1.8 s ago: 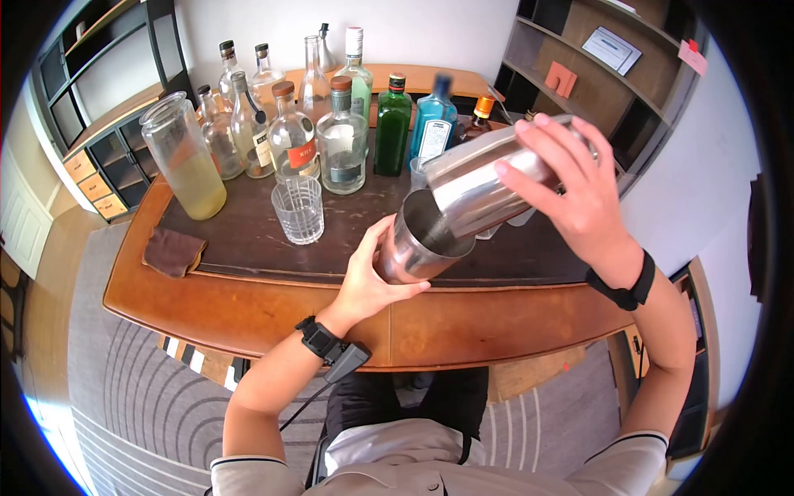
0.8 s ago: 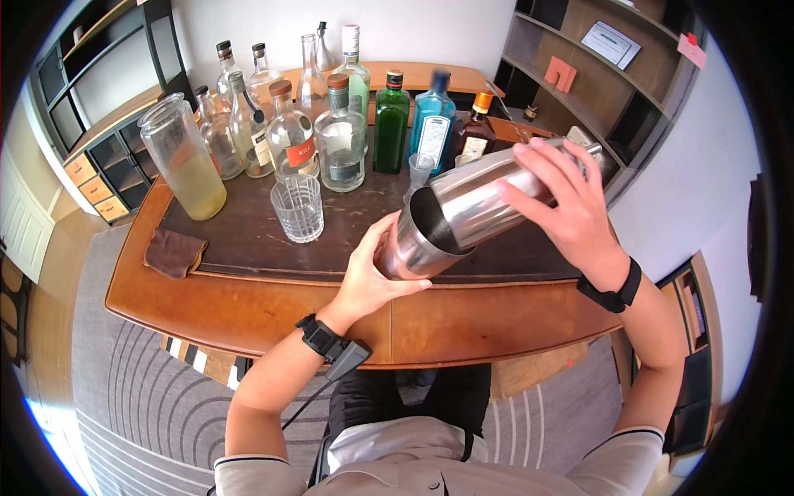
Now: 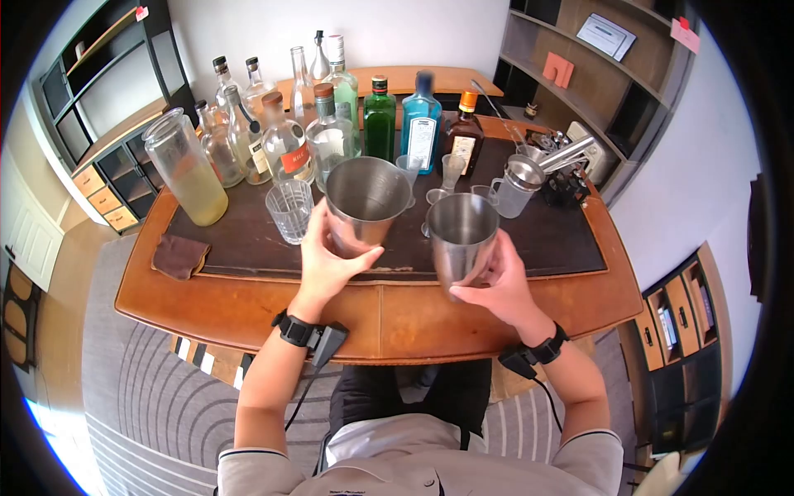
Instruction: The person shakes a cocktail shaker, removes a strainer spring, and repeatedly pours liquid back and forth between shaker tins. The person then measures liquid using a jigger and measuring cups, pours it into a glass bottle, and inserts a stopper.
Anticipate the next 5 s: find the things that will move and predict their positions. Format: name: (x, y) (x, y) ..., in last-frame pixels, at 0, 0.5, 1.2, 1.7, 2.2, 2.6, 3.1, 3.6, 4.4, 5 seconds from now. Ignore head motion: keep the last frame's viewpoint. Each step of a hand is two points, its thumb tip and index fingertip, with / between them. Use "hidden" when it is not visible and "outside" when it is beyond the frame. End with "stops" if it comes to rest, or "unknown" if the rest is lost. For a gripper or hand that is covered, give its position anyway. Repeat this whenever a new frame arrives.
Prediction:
steel shaker tin: (365, 206) (368, 198) (396, 202) (453, 185) (482, 175) (450, 195) (452, 181) (441, 166) (395, 168) (410, 213)
steel shaker tin: (462, 243) (442, 248) (445, 255) (447, 262) (449, 262) (457, 264) (459, 260) (458, 251) (464, 251) (506, 226)
left hand: (379, 252)/(342, 192) (356, 240)/(344, 165) (350, 220)/(409, 162) (400, 182)/(482, 159) (454, 152)/(515, 152) (394, 200)/(469, 161) (389, 183)/(472, 146) (386, 150)/(460, 138) (373, 206)/(385, 140) (415, 262)/(385, 191)
right hand: (455, 291)/(476, 224) (444, 300)/(460, 232) (443, 301)/(461, 230) (447, 301)/(465, 231) (448, 301)/(467, 231) (451, 301)/(469, 230) (453, 303)/(471, 230) (453, 302)/(471, 230) (456, 303)/(475, 231) (494, 276)/(521, 209)

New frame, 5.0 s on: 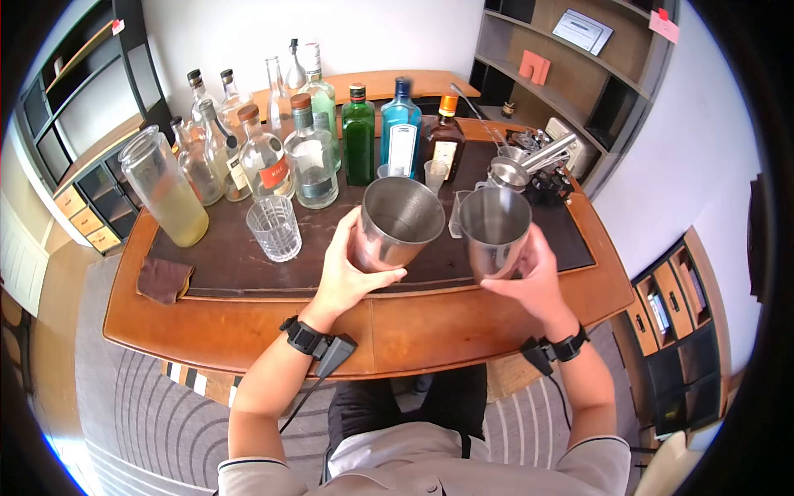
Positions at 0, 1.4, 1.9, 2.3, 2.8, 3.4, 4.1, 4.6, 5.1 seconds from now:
steel shaker tin: (396, 224) (405, 243) (396, 248) (404, 241) (400, 249) (395, 246) (405, 238) (372, 218) (359, 213)
steel shaker tin: (494, 232) (446, 170) (442, 198) (470, 180) (452, 203) (447, 199) (480, 184) (480, 227) (440, 263)
left hand: (404, 275)/(369, 204) (411, 294)/(382, 219) (410, 288)/(380, 219) (412, 287)/(382, 218) (414, 293)/(381, 219) (413, 288)/(379, 219) (413, 287)/(380, 219) (390, 264)/(346, 205) (354, 259)/(328, 179)
right hand: (485, 283)/(509, 213) (505, 157)/(446, 133) (493, 194)/(436, 168) (520, 171)/(467, 153) (498, 201)/(441, 177) (496, 202)/(438, 176) (531, 190)/(482, 159) (458, 275)/(492, 213) (434, 315)/(453, 245)

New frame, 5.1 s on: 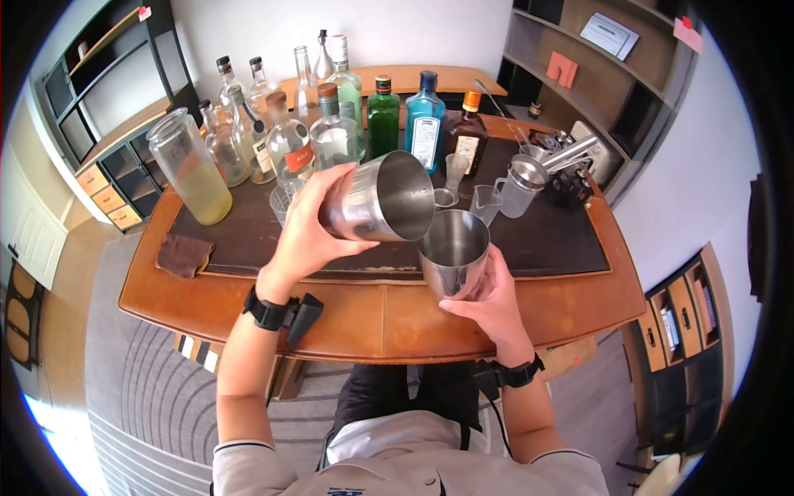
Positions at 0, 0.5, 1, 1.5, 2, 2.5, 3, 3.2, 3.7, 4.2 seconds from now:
steel shaker tin: (378, 198) (402, 203) (427, 197) (493, 193) (490, 208) (461, 190) (451, 191) (454, 182) (448, 189) (459, 196)
steel shaker tin: (454, 253) (454, 258) (461, 262) (461, 282) (461, 288) (462, 269) (460, 265) (460, 263) (460, 265) (463, 276)
left hand: (370, 242)/(350, 164) (368, 223)/(401, 153) (364, 208)/(445, 156) (456, 159)/(515, 165) (450, 180)/(512, 182) (412, 160)/(481, 159) (411, 168)/(474, 166) (408, 154)/(476, 146) (397, 163)/(473, 160) (415, 173)/(481, 176)
right hand: (445, 303)/(468, 236) (444, 311)/(472, 241) (449, 312)/(476, 244) (452, 312)/(477, 247) stops

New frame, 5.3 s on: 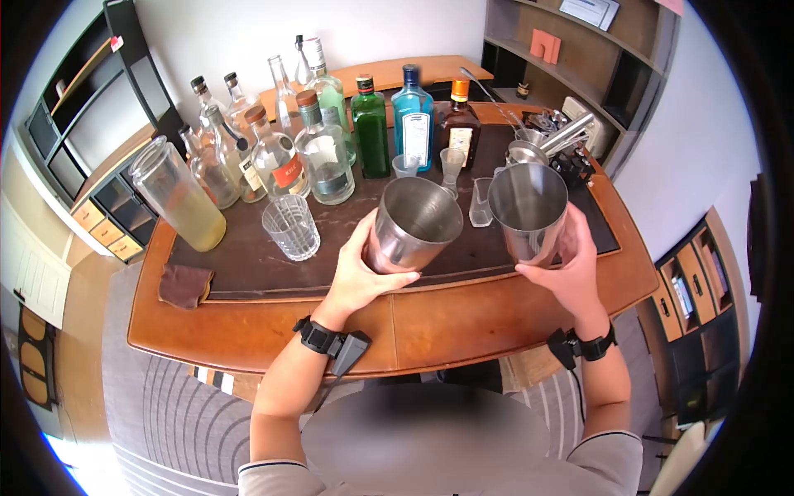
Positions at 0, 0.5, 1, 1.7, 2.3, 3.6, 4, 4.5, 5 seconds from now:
steel shaker tin: (413, 226) (412, 235) (414, 237) (411, 250) (416, 239) (419, 242) (419, 240) (412, 250) (423, 240)
steel shaker tin: (530, 213) (493, 190) (471, 170) (446, 175) (474, 162) (477, 165) (484, 168) (468, 194) (570, 173)
left hand: (418, 277)/(387, 204) (417, 288)/(393, 214) (418, 292)/(395, 216) (418, 291)/(395, 217) (420, 292)/(397, 215) (420, 299)/(398, 218) stops
right hand: (521, 267)/(552, 198) (531, 223)/(518, 154) (532, 164)/(477, 133) (496, 160)/(447, 167) (525, 151)/(487, 142) (527, 157)/(496, 147) (530, 157)/(493, 148) (511, 180)/(477, 172) (547, 225)/(579, 168)

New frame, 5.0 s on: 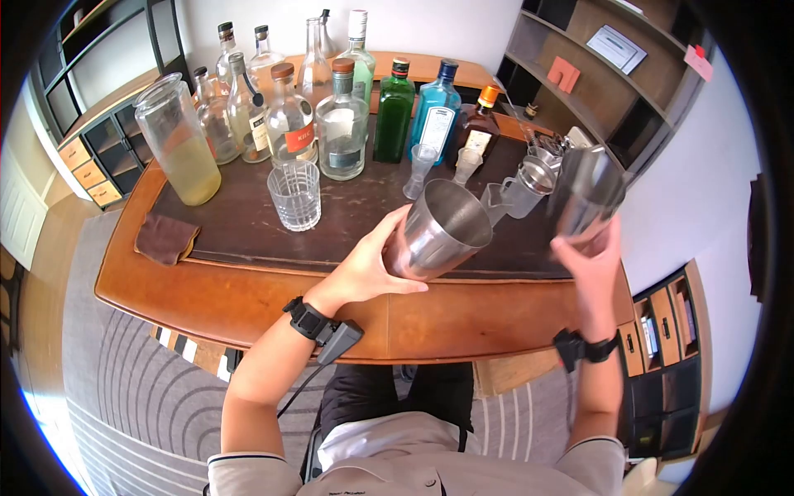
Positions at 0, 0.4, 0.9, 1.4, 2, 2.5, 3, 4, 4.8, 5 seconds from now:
steel shaker tin: (438, 231) (421, 203) (460, 198) (484, 208) (555, 217) (586, 235) (532, 205) (551, 224) (524, 205) (534, 208)
steel shaker tin: (586, 196) (513, 264) (499, 265) (496, 268) (495, 288) (488, 292) (489, 274) (480, 286) (485, 271) (484, 275)
left hand: (425, 291)/(417, 206) (413, 267)/(394, 175) (420, 237)/(462, 150) (417, 206)/(512, 164) (504, 166)/(587, 197) (573, 192)/(606, 221) (476, 156)/(570, 187) (507, 172)/(581, 206) (469, 149)/(561, 180) (475, 161)/(569, 184)
right hand: (557, 238)/(594, 193) (487, 309)/(516, 257) (480, 314)/(509, 257) (479, 315)/(510, 259) (481, 316)/(513, 259) (475, 318)/(507, 264) (474, 318)/(501, 256) stops

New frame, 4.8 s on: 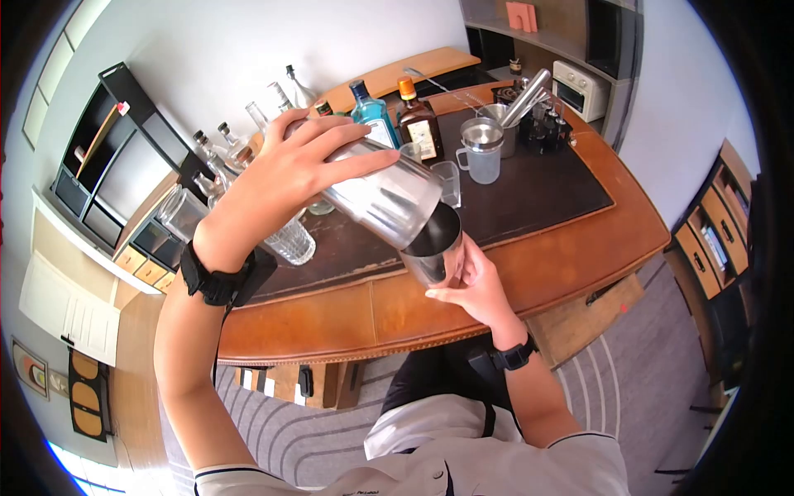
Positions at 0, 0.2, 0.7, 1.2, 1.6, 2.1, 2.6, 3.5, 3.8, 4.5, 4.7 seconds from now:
steel shaker tin: (375, 188) (382, 187) (347, 202) (352, 221) (351, 227) (352, 234) hidden hidden (355, 236) (356, 233) (354, 245)
steel shaker tin: (434, 248) (436, 252) (439, 243) (467, 195) (403, 165) (368, 172) (319, 166) (337, 171) (353, 178) (360, 163) (351, 190)
left hand: (313, 172)/(391, 151) (321, 178)/(396, 151) (311, 233)/(328, 172) (365, 264)/(339, 203) (362, 274)/(332, 208) (365, 278)/(337, 212) unknown
right hand: (430, 294)/(449, 228) (429, 295)/(449, 230) (428, 295)/(449, 232) (448, 246)/(477, 185) (437, 198)/(411, 125) (417, 152)/(342, 141) (347, 137)/(299, 159) (376, 147)/(315, 159) (381, 149)/(339, 162) (393, 139)/(345, 155) (386, 168)/(336, 176)

